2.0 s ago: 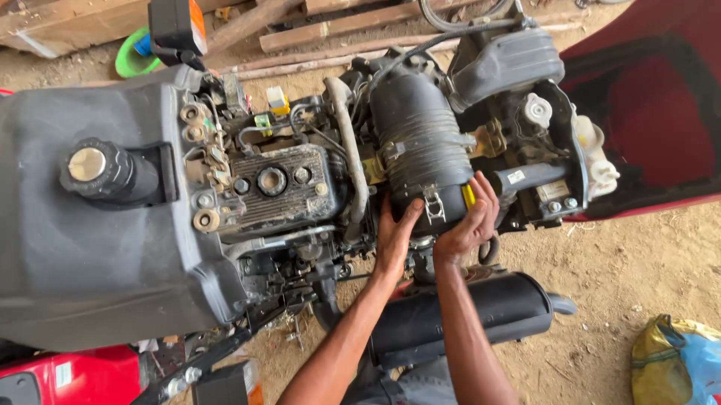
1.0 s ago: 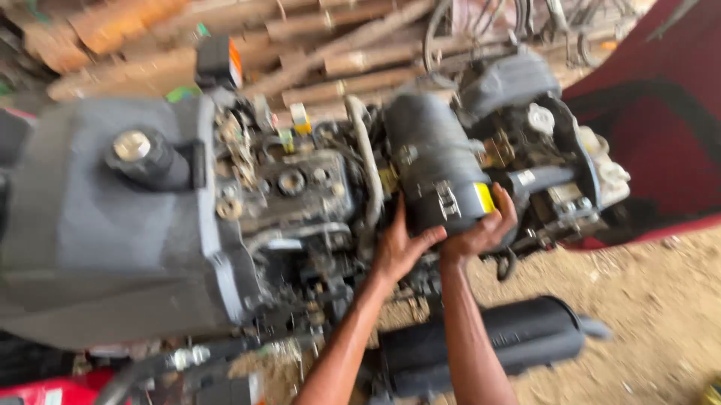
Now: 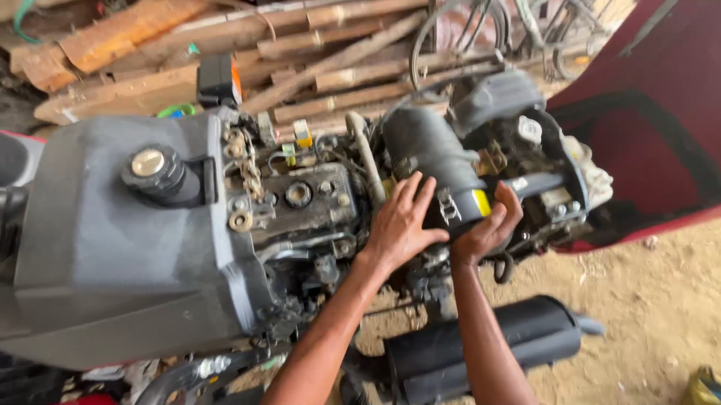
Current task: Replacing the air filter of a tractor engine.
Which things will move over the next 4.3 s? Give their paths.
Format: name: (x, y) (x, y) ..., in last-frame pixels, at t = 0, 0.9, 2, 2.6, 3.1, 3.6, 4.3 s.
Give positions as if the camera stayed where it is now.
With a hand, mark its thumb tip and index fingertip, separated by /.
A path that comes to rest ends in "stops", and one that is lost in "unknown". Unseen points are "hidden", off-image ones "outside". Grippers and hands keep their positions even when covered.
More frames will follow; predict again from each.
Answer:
black air filter cover with yellow label: (456, 213) (443, 204) (450, 215) (450, 214) (449, 213) (448, 212) (456, 210)
left hand: (446, 238)/(426, 176) (414, 201)/(412, 187) (413, 223)/(422, 219) (420, 218)/(424, 215) (417, 209)/(422, 211) stops
right hand: (498, 203)/(500, 184) (467, 182)/(460, 165) (476, 187)/(467, 171) (479, 187)/(469, 169) (473, 186)/(467, 169) (476, 182)/(471, 164) (500, 192)/(504, 174)

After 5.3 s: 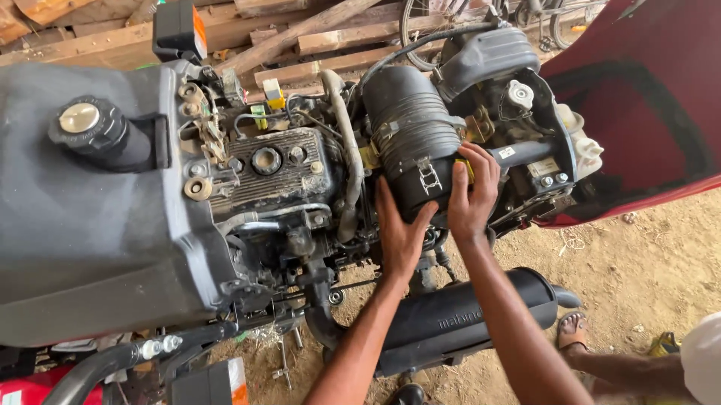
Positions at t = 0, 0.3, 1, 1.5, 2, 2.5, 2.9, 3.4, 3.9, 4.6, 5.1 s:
black air filter cover with yellow label: (427, 189) (428, 187) (434, 186) (436, 181) (434, 182) (433, 187) (432, 183) (444, 181) (446, 189) (434, 185) (430, 185)
left hand: (433, 203)/(382, 179) (441, 205)/(381, 173) (436, 200)/(387, 160) (437, 200)/(387, 160) (440, 201)/(390, 159) (442, 205)/(393, 160) (441, 201)/(391, 158) (439, 204)/(389, 160) (443, 222)/(415, 201) (451, 237)/(435, 222) (461, 255)/(452, 241)
right hand: (466, 161)/(464, 150) (457, 166)/(453, 145) (444, 198)/(444, 167) (436, 162)/(439, 142) (426, 156)/(423, 148) (433, 174)/(424, 163) (436, 177)/(428, 169) (453, 207)/(446, 188) (483, 194)/(464, 189) (467, 190)/(451, 183) (455, 191)/(442, 179)

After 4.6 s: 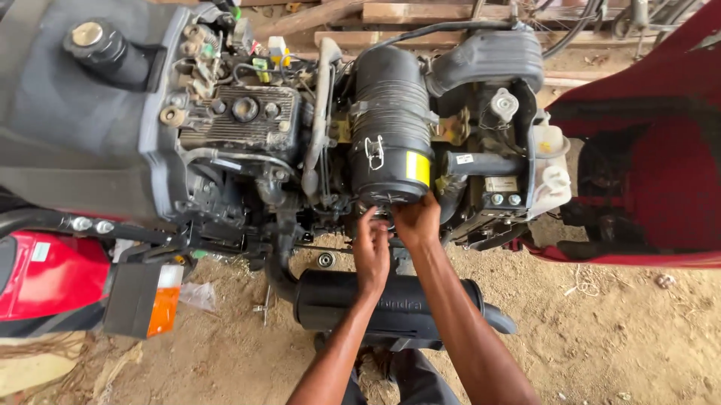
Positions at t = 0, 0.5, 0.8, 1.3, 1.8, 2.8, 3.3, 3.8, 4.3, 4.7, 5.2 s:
left hand: (382, 225)/(374, 208) (392, 246)/(389, 231) (391, 245)/(389, 233) (396, 246)/(398, 240) (403, 254)/(406, 253) (385, 224)/(377, 222) (387, 214)/(374, 219) (385, 213)/(372, 218) (382, 215)/(373, 218) (381, 212)/(373, 215) (360, 214)/(360, 207)
right hand: (423, 188)/(409, 177) (417, 187)/(409, 172) (421, 187)/(413, 173) (423, 188)/(410, 174) (424, 190)/(410, 175) (422, 188)/(408, 178) (428, 189)/(411, 179) (429, 190)/(414, 180) (432, 197)/(414, 187) (418, 185)/(402, 174) (422, 219)/(431, 200)

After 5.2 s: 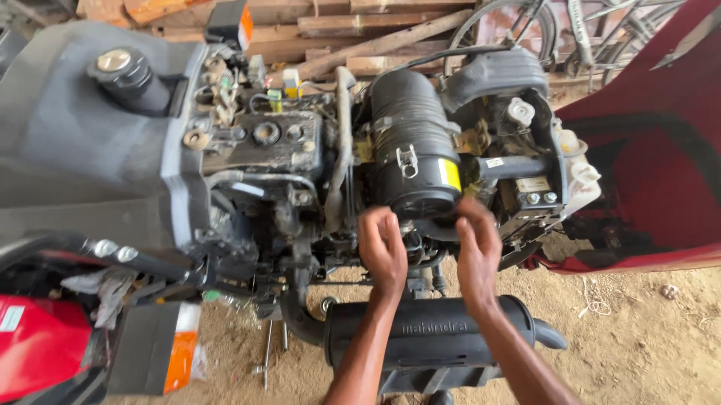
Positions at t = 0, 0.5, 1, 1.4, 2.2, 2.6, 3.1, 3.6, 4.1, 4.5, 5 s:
brown cloth rag: hidden hidden hidden hidden hidden hidden hidden (104, 339) (104, 339) (96, 328) outside
left hand: (396, 213)/(393, 208) (409, 196)/(390, 178) (402, 189)/(398, 173) (401, 245)/(393, 233) (395, 242)/(404, 228) (403, 231)/(396, 217) (352, 315)/(352, 298) outside (172, 320)/(171, 315) (120, 324)/(132, 320) outside
right hand: (461, 213)/(463, 196) (426, 206)/(439, 165) (439, 197)/(432, 163) (426, 249)/(427, 237) (417, 233)/(414, 226) (426, 233)/(420, 220) (369, 311)/(356, 299) outside (163, 347)/(163, 345) (162, 356)/(166, 350) outside

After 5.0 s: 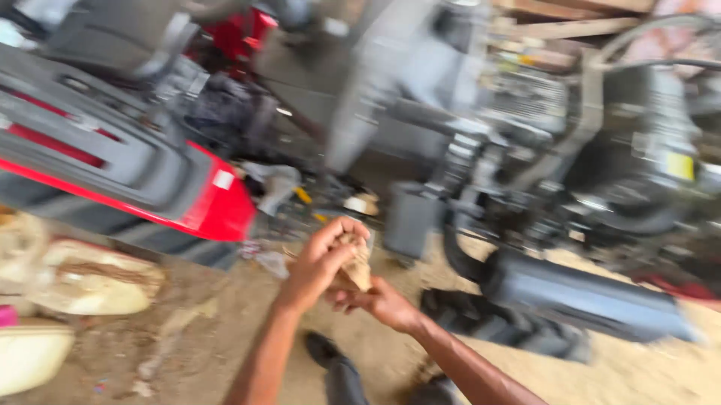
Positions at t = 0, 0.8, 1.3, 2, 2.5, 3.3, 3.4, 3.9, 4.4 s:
brown cloth rag: (355, 261) (653, 278) (614, 187) (599, 196) (601, 204) (630, 199) (632, 202) (623, 209) (683, 188)
left hand: (359, 245)/(364, 240) (624, 253)/(638, 237) (588, 187)/(582, 183) (584, 190)/(579, 187) (583, 194)/(578, 192) (585, 198)/(579, 197) (592, 201)/(586, 198) (593, 200)/(584, 199) (624, 175)/(627, 167)
right hand: (347, 290)/(337, 288) (656, 282)/(640, 274) (604, 204)/(599, 197) (573, 208)/(573, 202) (586, 208)/(584, 204) (632, 202)/(632, 199) (631, 203)/(629, 196) (627, 201)/(625, 196) (680, 197)/(679, 192)

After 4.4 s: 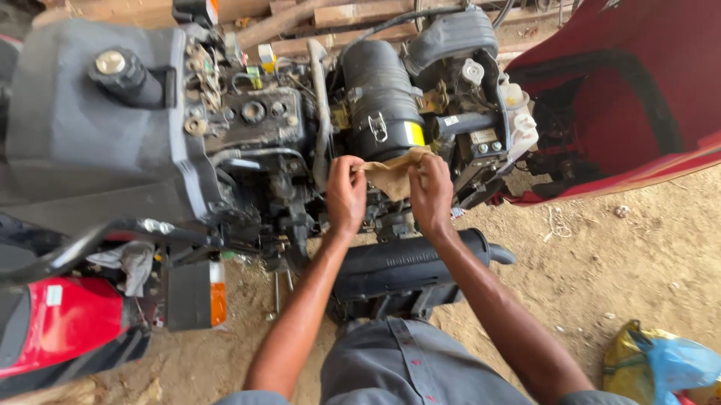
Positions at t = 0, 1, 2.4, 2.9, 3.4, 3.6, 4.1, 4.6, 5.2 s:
brown cloth rag: (392, 174) (362, 165) (382, 134) (368, 101) (367, 112) (382, 114) (389, 142) stops
left hand: (361, 168)/(359, 161) (354, 171)/(353, 162) (379, 161)/(380, 153) (375, 130)/(369, 102) (374, 144)/(372, 116) (375, 124)/(374, 114) (391, 88)/(379, 67) (393, 85)/(380, 68) (390, 89)/(388, 71)
right hand: (416, 167)/(417, 159) (380, 181)/(364, 169) (390, 165)/(387, 134) (379, 128)/(384, 98) (389, 159)/(389, 118) (386, 143)/(388, 124) (421, 92)/(415, 75) (419, 85)/(417, 75) (418, 85)/(417, 74)

